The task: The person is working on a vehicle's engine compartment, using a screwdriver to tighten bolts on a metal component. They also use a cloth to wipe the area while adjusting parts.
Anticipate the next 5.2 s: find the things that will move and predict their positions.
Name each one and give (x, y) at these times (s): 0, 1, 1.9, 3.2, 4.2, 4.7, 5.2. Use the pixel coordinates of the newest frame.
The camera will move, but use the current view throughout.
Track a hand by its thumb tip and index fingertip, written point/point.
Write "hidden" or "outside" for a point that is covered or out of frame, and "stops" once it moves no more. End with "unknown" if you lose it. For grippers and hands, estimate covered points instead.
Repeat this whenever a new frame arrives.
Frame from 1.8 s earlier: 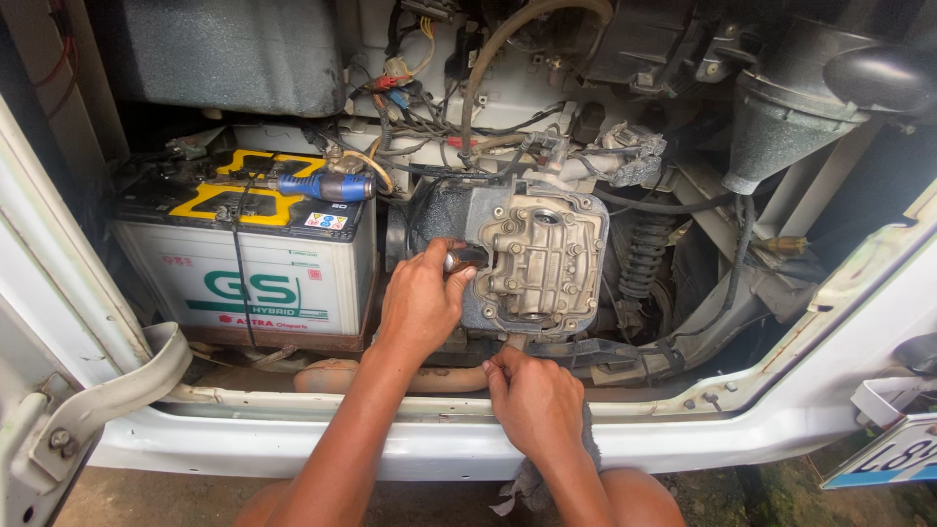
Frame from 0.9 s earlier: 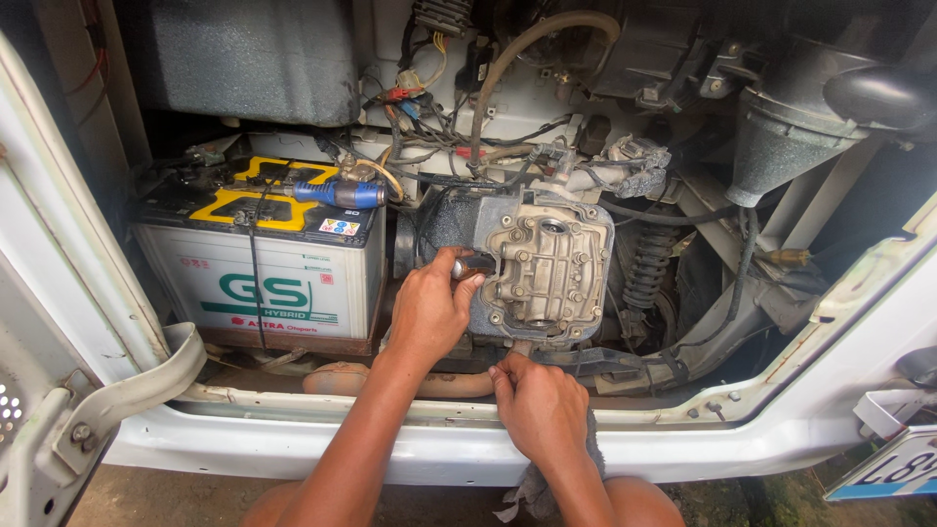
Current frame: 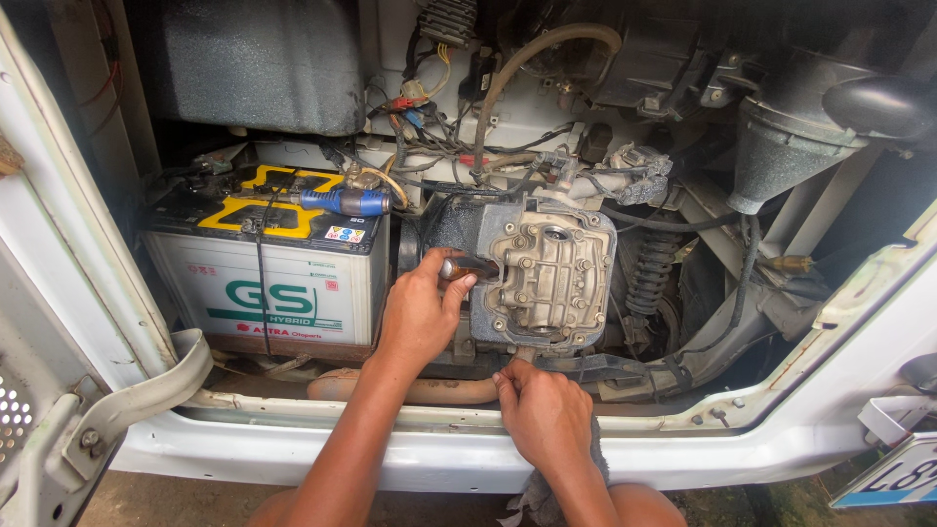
orange-brown handled hand tool: (468, 268) (219, 218) hidden (385, 230) (354, 222) stops
left hand: (468, 276)/(459, 260) (219, 233)/(196, 193) (416, 261)/(444, 215) (398, 243)/(385, 186) (514, 362)/(488, 395) (515, 363)/(485, 397) (561, 235)/(545, 234)
right hand: (498, 375)/(505, 384) (495, 377)/(502, 381) (499, 384)/(501, 380) (503, 383)/(508, 397) stops

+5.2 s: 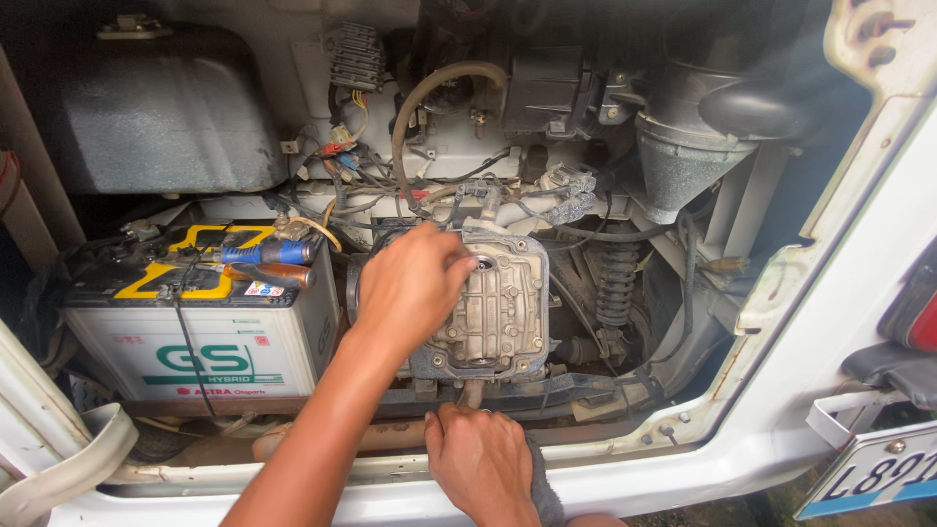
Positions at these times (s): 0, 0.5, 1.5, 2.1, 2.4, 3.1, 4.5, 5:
left hand: (471, 264)/(459, 264) (471, 253)/(467, 239) (477, 257)/(468, 247) (479, 260)/(463, 244) (474, 266)/(464, 249) (478, 276)/(483, 266) (447, 412)/(435, 423) (446, 413)/(436, 428)
right hand: (431, 416)/(450, 437) (429, 419)/(449, 437) (430, 419)/(448, 442) (431, 419)/(449, 438) (432, 418)/(450, 439) (430, 424)/(448, 444) (478, 256)/(489, 247) (483, 257)/(497, 254)

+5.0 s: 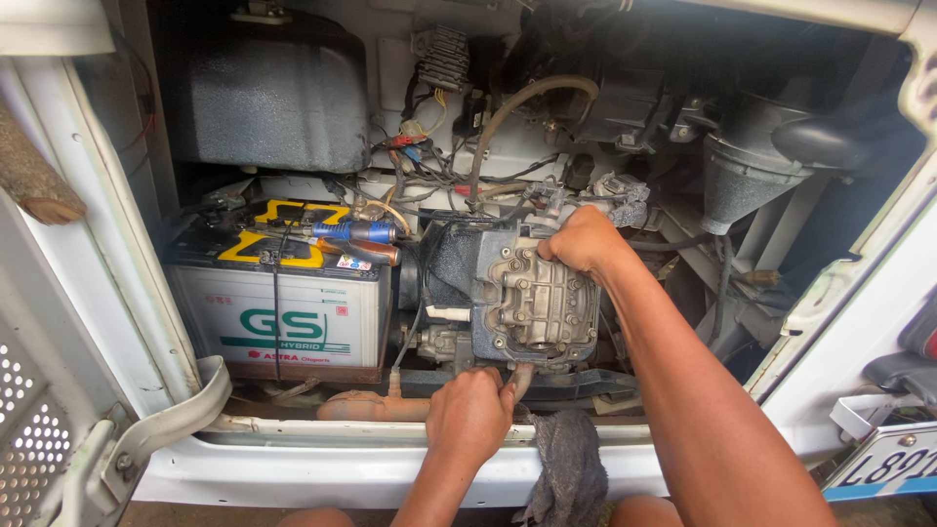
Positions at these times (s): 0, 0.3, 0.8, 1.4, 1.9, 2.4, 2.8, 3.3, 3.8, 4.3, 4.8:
left hand: (510, 388)/(498, 402) (512, 388)/(496, 401) (514, 390)/(498, 404) (542, 364)/(552, 357) (539, 346)/(548, 348) (541, 346)/(546, 347) (570, 377)/(572, 367) (528, 397)/(505, 416) stops

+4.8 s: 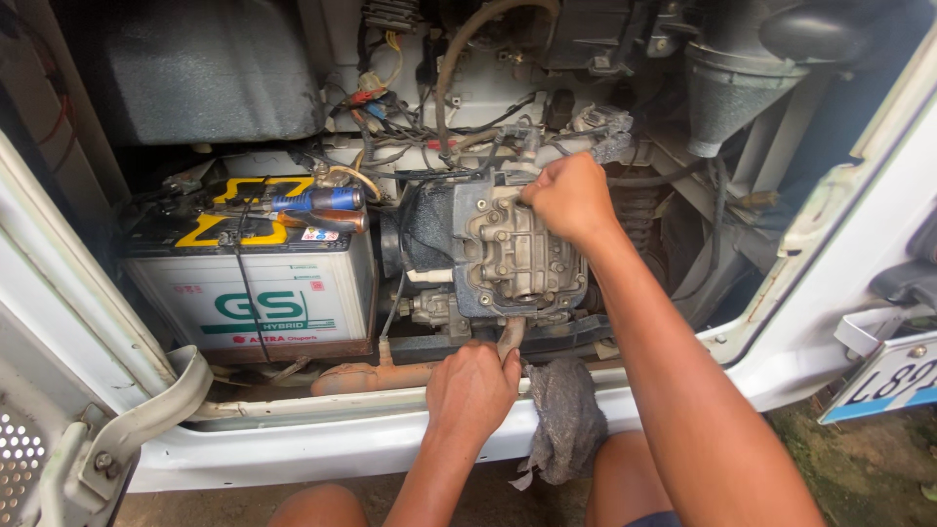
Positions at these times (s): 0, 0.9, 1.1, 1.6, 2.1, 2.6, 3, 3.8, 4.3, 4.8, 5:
left hand: (516, 353)/(493, 372) (516, 365)/(490, 373) (515, 360)/(488, 366) (514, 360)/(487, 366) (516, 362)/(493, 375) (518, 348)/(499, 375) (521, 351)/(502, 378) (521, 360)/(507, 368) (513, 294)/(520, 294) stops
right hand: (524, 190)/(542, 194) (551, 352)/(566, 365) (549, 349)/(562, 358) (555, 351)/(568, 363) (547, 353)/(566, 370) (542, 356)/(562, 372) (542, 356)/(562, 371) (539, 367)/(570, 392) (562, 356)/(570, 384) (559, 348)/(563, 377) (561, 347)/(563, 376)

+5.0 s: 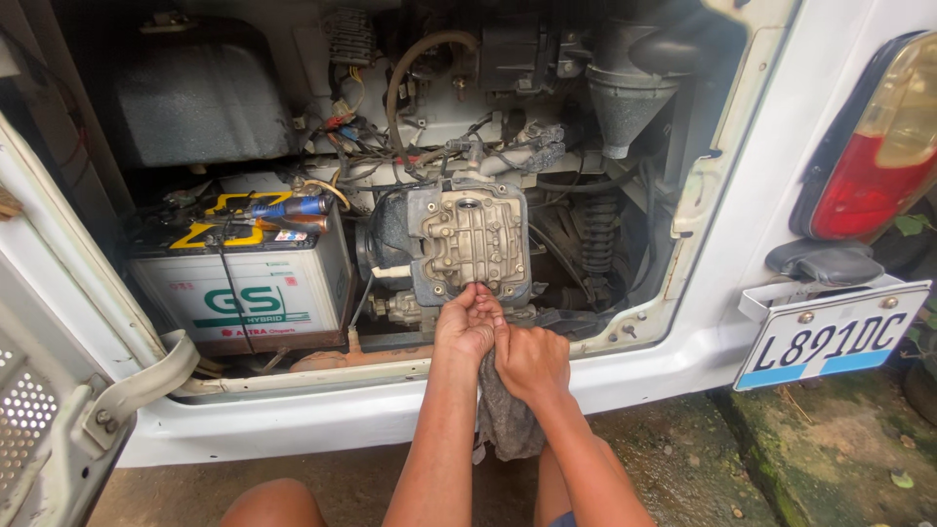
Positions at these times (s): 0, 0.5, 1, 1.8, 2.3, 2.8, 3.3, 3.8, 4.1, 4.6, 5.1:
right hand: (500, 319)/(507, 346) (511, 268)/(518, 284) (467, 200)/(477, 201) (470, 199)/(484, 197) (464, 197)/(479, 201) (466, 195)/(483, 199) (506, 326)/(516, 343) stops

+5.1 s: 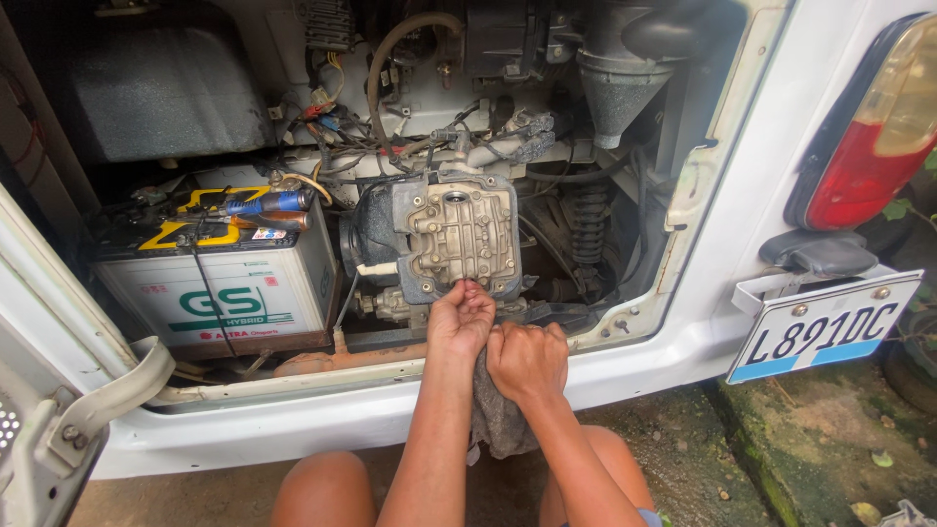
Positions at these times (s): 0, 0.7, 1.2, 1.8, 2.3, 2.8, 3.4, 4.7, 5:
left hand: (461, 280)/(466, 282) (397, 227)/(403, 228) (386, 251)/(383, 254) (452, 393)/(407, 375) (447, 395)/(410, 367) (446, 392)/(407, 365) (449, 391)/(408, 369) (445, 391)/(407, 369) (428, 347)/(408, 339)
right hand: (498, 326)/(505, 344) (462, 280)/(468, 284) (461, 279)/(466, 289) (460, 282)/(463, 283) (459, 279)/(464, 282) (461, 278)/(483, 280) (459, 280)/(482, 273) (459, 280)/(463, 283) (457, 288)/(452, 290)

